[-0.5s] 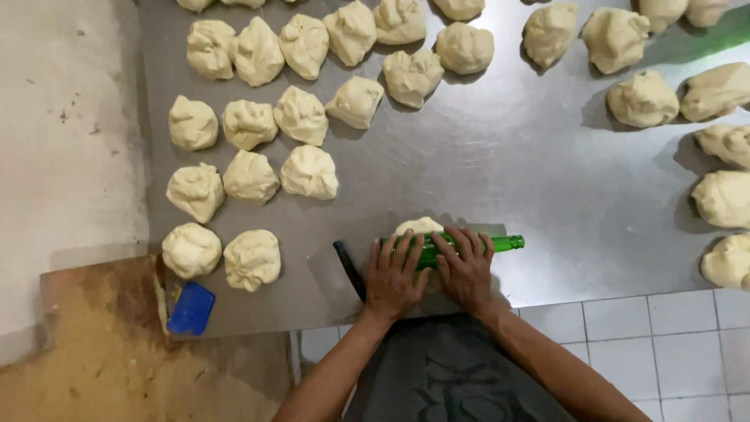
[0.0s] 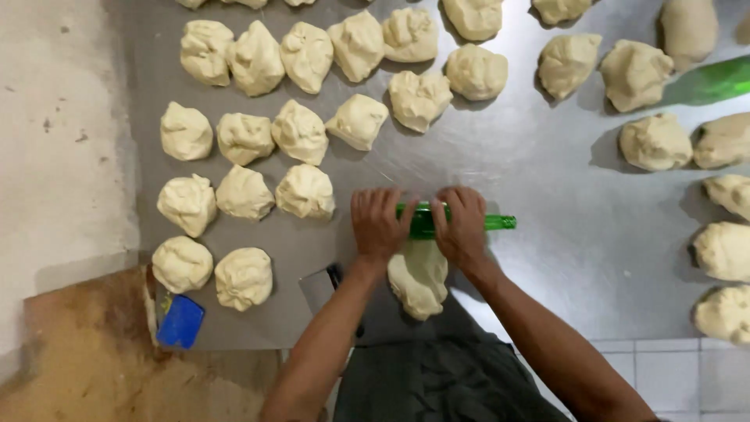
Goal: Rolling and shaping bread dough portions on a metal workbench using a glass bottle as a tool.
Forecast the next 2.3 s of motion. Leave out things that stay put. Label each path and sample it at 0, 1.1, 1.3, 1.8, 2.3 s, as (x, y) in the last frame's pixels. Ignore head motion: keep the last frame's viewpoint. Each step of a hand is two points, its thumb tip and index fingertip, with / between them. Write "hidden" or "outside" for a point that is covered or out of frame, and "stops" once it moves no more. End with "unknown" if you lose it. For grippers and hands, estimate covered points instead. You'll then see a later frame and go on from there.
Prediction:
green glass bottle: (434, 220) (436, 331) (437, 355) (456, 213) (453, 170)
pale bread dough portion: (418, 267) (412, 276) (415, 277) (428, 275) (438, 277)
left hand: (418, 213)/(404, 206) (421, 332)/(402, 302) (420, 366)/(405, 335) (437, 227)/(425, 186) (444, 210)/(428, 166)
right hand: (438, 211)/(439, 206) (425, 351)/(428, 315) (431, 375)/(430, 329) (451, 208)/(452, 187) (584, 119)/(617, 98)

